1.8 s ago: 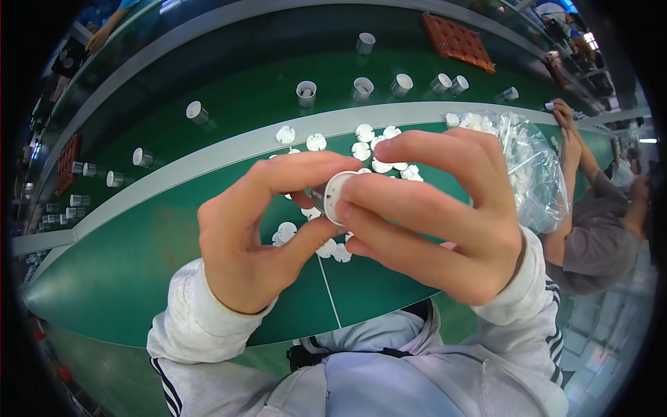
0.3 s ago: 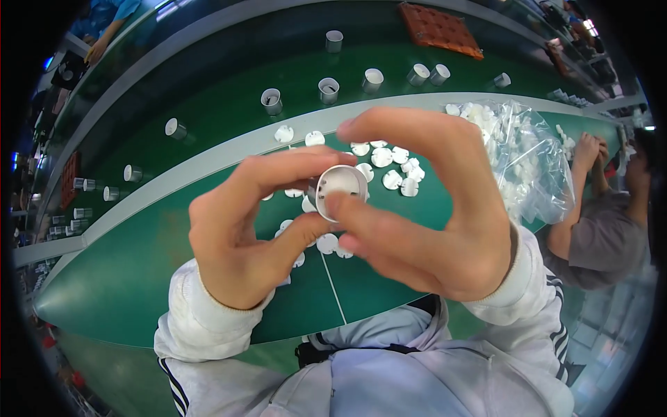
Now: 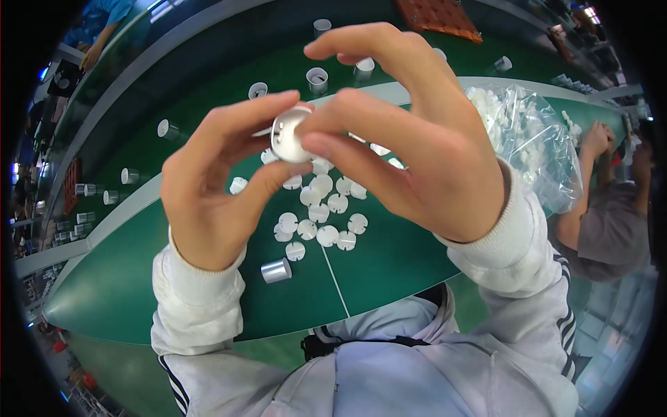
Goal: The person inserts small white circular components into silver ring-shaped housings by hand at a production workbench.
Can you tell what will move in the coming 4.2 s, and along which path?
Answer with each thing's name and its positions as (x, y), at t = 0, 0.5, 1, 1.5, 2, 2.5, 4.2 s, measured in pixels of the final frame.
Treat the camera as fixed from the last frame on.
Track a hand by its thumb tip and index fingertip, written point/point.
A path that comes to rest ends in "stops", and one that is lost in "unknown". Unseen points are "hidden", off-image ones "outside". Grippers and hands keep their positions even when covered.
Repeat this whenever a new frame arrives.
silver cylindrical housing: (295, 136) (214, 98) (219, 99) stops
white notched disc: (295, 137) (218, 93) stops
silver cylindrical housing: (258, 93) (258, 93) (258, 93) (247, 101) (410, 157) (422, 161) (229, 98)
white notched disc: (359, 190) (358, 184) (389, 199) (392, 195) (394, 170) (397, 174) (223, 96)
left hand: (299, 167)/(282, 97) (228, 105)/(212, 87) (230, 108)/(221, 96) (241, 108)/(240, 88) (373, 194)/(355, 103) (385, 206)/(374, 115) (229, 108)/(225, 79)
right hand: (337, 136)/(328, 117) (373, 203)/(361, 190) (392, 207)/(382, 192) (399, 221)/(395, 190) (397, 199)/(411, 173) (408, 205)/(412, 183) (436, 174)/(433, 156)

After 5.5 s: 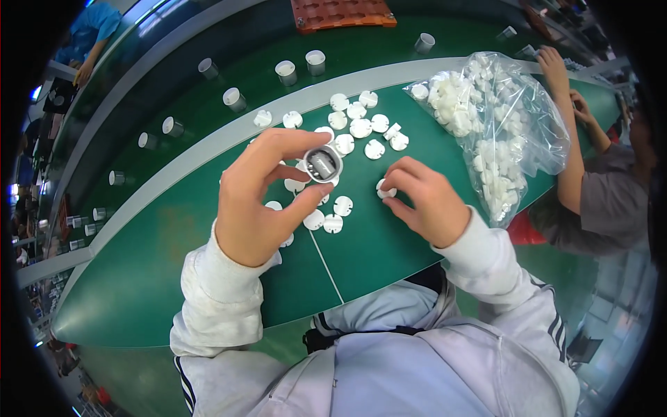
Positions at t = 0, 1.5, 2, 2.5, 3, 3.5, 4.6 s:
silver cylindrical housing: (322, 165) (369, 200) (377, 203) (396, 200) (391, 185) (401, 190) (389, 185)
white notched disc: (386, 189) (371, 207) (378, 210) (391, 210) (382, 194) hidden (400, 190)
left hand: (320, 187)/(326, 137) (358, 233)/(358, 175) (369, 234)/(371, 178) (385, 234)/(386, 176) (391, 219)/(377, 163) (377, 217)/(393, 166) (375, 217)/(384, 168)
right hand: (392, 196)/(388, 183) (411, 233)/(405, 216) (410, 241)/(406, 216) (419, 237)/(408, 216) (419, 226)/(406, 199) (424, 205)/(419, 179) (420, 180)/(419, 170)

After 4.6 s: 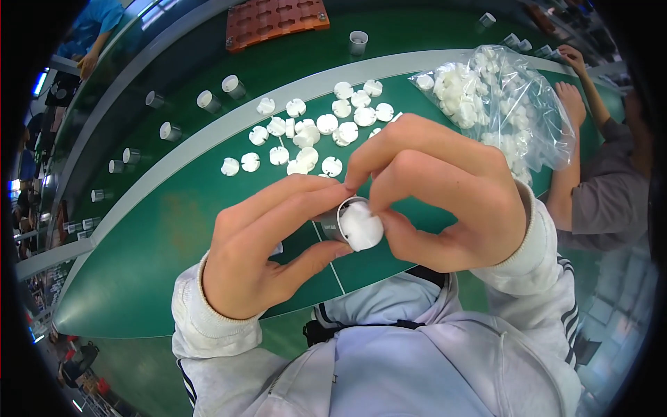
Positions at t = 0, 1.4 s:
silver cylindrical housing: (346, 221) (375, 207)
white notched disc: (362, 226) (381, 207)
left hand: (338, 248)/(346, 193) (362, 228)/(362, 174)
right hand: (393, 211)/(386, 204) (398, 243)/(389, 215)

